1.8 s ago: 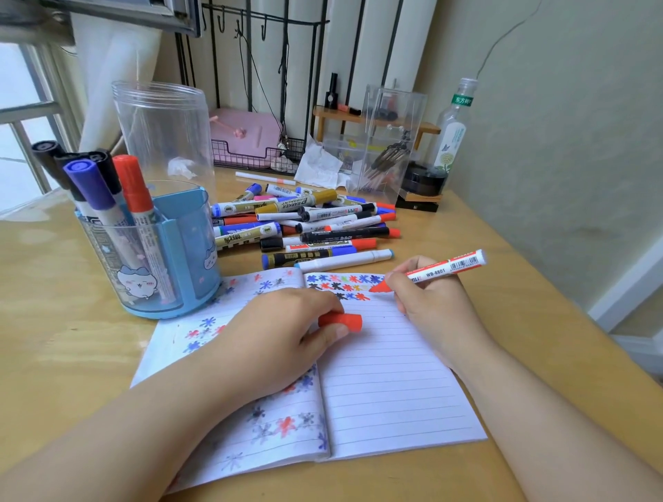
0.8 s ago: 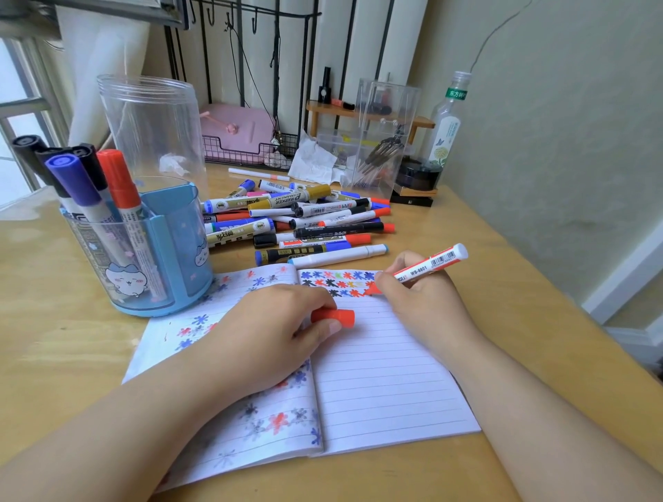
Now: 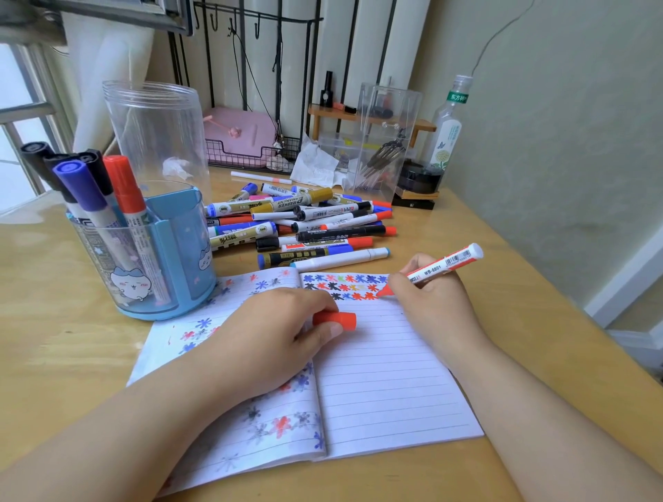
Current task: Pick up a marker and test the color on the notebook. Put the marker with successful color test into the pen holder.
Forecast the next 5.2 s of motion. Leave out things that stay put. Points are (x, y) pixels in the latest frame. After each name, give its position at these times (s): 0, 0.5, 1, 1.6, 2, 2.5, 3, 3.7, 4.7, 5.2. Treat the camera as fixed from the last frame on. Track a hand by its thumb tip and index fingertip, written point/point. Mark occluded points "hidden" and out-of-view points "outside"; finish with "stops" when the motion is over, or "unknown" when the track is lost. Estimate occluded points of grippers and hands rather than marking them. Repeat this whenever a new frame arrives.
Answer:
white marker with red trim: (433, 270) (431, 264) (412, 271) (407, 271) (358, 280) (302, 119) (140, 175) (107, 130) (152, 177) (205, 120)
red marker cap: (338, 321) (327, 290) (343, 288) (347, 278) (336, 280) (351, 82) (165, 117) (115, 50) (161, 112) (224, 57)
left hand: (344, 318)/(344, 309) (333, 292)/(333, 302) (349, 288)/(352, 299) (357, 281)/(343, 292) (330, 269)/(315, 273) (228, 195)/(217, 201) (45, 263)/(39, 232) (90, 272)/(74, 202) (123, 187)/(101, 157) (98, 150)/(96, 129)
right hand: (394, 278)/(402, 287) (372, 263)/(393, 277) (372, 243)/(358, 277) (401, 233)/(403, 276) (346, 311)/(329, 272) (272, 104)/(263, 127) (104, 151)/(122, 164) (67, 94)/(89, 120) (111, 150)/(126, 156) (182, 75)/(186, 100)

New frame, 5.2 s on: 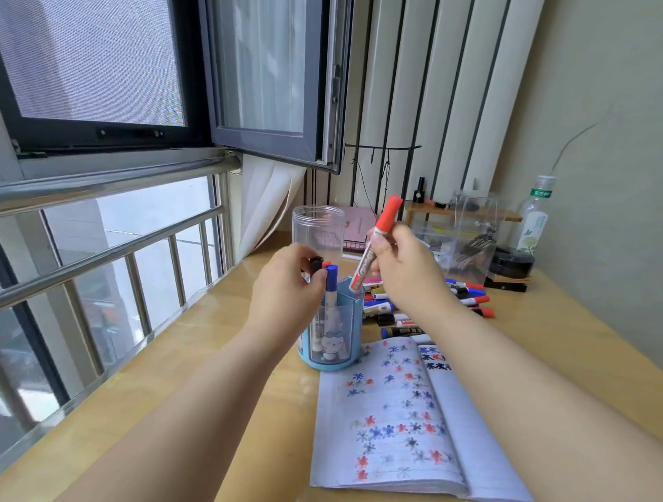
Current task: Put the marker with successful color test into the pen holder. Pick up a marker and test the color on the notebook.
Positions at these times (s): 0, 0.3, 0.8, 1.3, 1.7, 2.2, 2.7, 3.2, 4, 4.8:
white marker with red trim: (373, 246) (350, 288) (350, 298) stops
red marker cap: (390, 213) (351, 263) (352, 270) stops
blue pen holder: (334, 329) (333, 332) (336, 327) (338, 320) (337, 312) (336, 321) stops
white marker with light blue ends: (421, 338) (421, 338) (421, 338) (421, 338) (440, 340) (486, 349) (504, 375) (540, 391) (523, 393) (530, 400)
left hand: (320, 267)/(321, 256) (312, 291)/(299, 260) (340, 329)/(327, 314) (339, 345)/(332, 340) (363, 344)/(358, 339) (459, 353)/(446, 341) (479, 382)/(456, 383) (494, 385)/(471, 395) (484, 384)/(474, 395) (494, 392)/(477, 404)
right hand: (374, 230)/(369, 239) (344, 281)/(345, 259) (403, 308)/(403, 300) (458, 353)/(448, 340) (450, 338)/(432, 324) (495, 372)/(476, 350) (471, 383)/(455, 369) (486, 390)/(462, 373) (486, 400)/(462, 373) (483, 406)/(470, 405)

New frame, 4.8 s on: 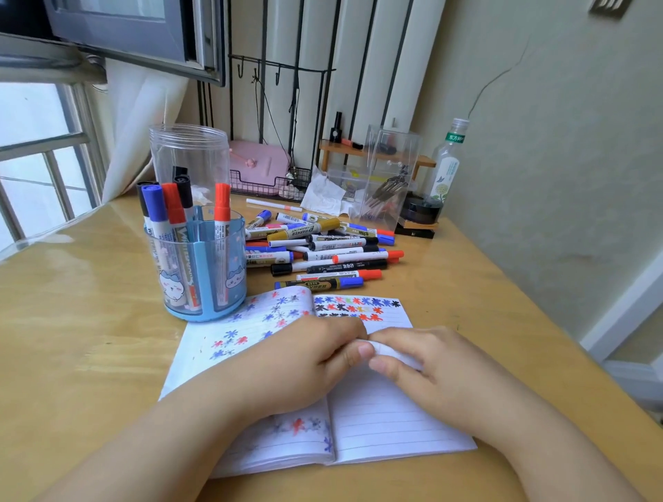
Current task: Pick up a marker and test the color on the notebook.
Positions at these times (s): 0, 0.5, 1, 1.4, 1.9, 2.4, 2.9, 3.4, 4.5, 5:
white marker with light blue ends: (392, 353) (386, 333) (430, 316) (445, 282) (439, 287) (434, 290) (455, 289) (422, 296) (392, 296) outside
white marker cap: hidden (348, 325) (341, 326) (346, 342) (345, 349) (345, 349) (336, 302) (349, 314) (337, 308) outside
left hand: (376, 340)/(359, 356) (363, 328)/(334, 346) (355, 326)/(334, 340) (363, 349)/(353, 343) (364, 352)/(358, 341) (365, 351)/(355, 342) (345, 308)/(335, 324) (361, 320)/(349, 336) (349, 320)/(343, 313) outside
right hand: (363, 357)/(354, 356) (372, 336)/(359, 329) (401, 280)/(403, 262) (401, 290)/(398, 285) (396, 293)/(401, 304) (395, 295)/(409, 313) (396, 282)/(389, 282) (381, 300)/(390, 306) (412, 277)/(408, 285) outside

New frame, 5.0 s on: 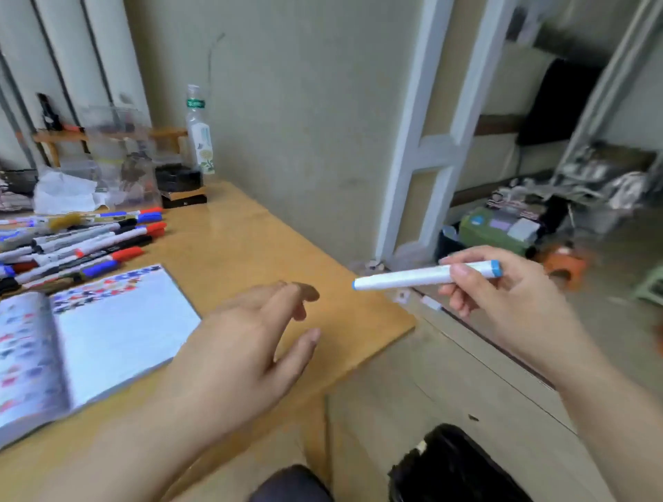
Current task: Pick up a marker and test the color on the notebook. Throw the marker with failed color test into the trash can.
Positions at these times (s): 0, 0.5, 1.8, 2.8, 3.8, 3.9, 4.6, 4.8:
white marker with light blue ends: (427, 275) (529, 466) hidden hidden hidden hidden hidden hidden
white marker cap: (366, 283) (501, 468) hidden hidden hidden hidden hidden hidden
black and gold marker: (67, 282) (67, 282) (67, 282) (80, 251) (109, 290) (125, 277) (147, 244) (143, 240)
blue marker cap: (99, 269) (99, 269) (99, 269) (67, 241) (21, 301) (15, 299) (38, 317) (34, 319)
left hand: (319, 333)/(317, 304) (505, 449)/(491, 419) (13, 307)/(23, 301) (5, 287)/(0, 263) (10, 298)/(12, 312) outside/(5, 309) (37, 312)/(34, 312) (29, 313)/(29, 309)
right hand: (447, 269)/(437, 272) (534, 458)/(531, 429) (94, 268)/(87, 251) (57, 263)/(52, 250) (72, 300)/(56, 282) (92, 286)/(85, 257) (107, 260)/(100, 257) (101, 254)/(108, 264)

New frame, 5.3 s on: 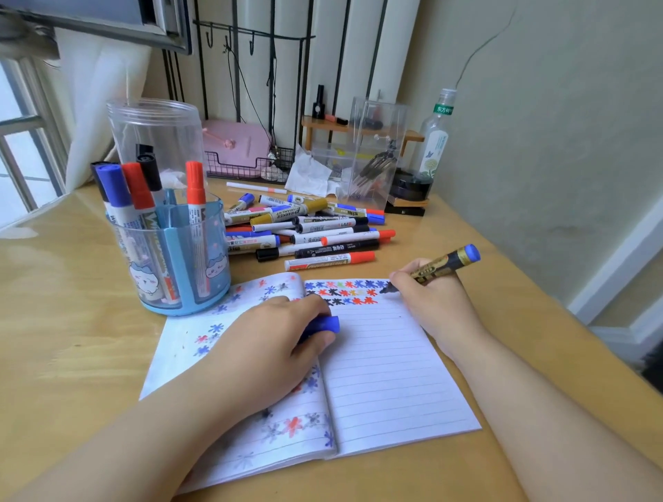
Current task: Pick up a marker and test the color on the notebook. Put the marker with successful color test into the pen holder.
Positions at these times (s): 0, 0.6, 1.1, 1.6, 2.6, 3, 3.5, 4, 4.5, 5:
black and gold marker: (432, 270) (426, 268) (426, 268) (430, 267) (396, 273) (395, 279) (336, 270) (299, 194) (195, 210) (182, 226)
blue marker cap: (323, 326) (325, 327) (325, 327) (326, 327) (327, 296) (328, 297) (299, 275) (304, 159) (191, 181) (174, 183)
left hand: (338, 321)/(334, 314) (338, 333)/(341, 315) (341, 332)/(340, 317) (341, 334)/(341, 318) (338, 298)/(334, 309) (342, 305)/(331, 311) (304, 271)/(293, 271) (232, 224)/(219, 213) (165, 277)/(162, 265) (288, 267)/(284, 260)
right hand: (392, 271)/(398, 281) (390, 276)/(407, 285) (389, 274)/(408, 285) (397, 277)/(412, 285) (366, 266)/(384, 282) (356, 270)/(373, 290) (343, 283)/(340, 261) (283, 191)/(288, 193) (178, 201)/(200, 228) (337, 265)/(332, 259)

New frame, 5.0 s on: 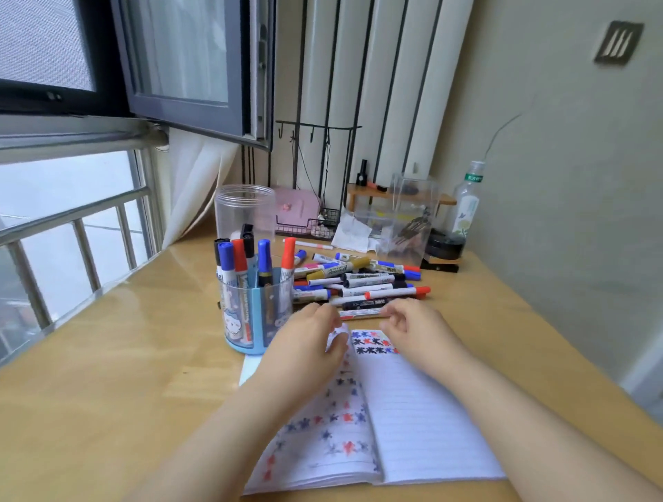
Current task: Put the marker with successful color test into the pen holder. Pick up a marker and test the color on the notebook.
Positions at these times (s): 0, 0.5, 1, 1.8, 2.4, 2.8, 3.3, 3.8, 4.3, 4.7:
white marker with red trim: (359, 314) (369, 315) (425, 320) (411, 369) (470, 365) (480, 318) (474, 326) (468, 326) (473, 326) (467, 327)
red marker cap: hidden (396, 313) (439, 289) (406, 366) (395, 357) (403, 374) stops
left hand: (345, 322)/(341, 316) (364, 348)/(361, 342) (369, 342)/(368, 334) (402, 363)/(386, 370) (395, 362)/(384, 359) (407, 384)/(399, 380) (407, 381)/(404, 371) (406, 384)/(405, 373) stops
right hand: (380, 321)/(376, 314) (386, 311)/(385, 303) (421, 305)/(421, 292) (403, 370)/(398, 362) (451, 345)/(440, 321) (446, 336)/(438, 323) (430, 326)/(444, 336) (433, 333)/(449, 342) (436, 331)/(451, 340) (429, 333)/(445, 343)

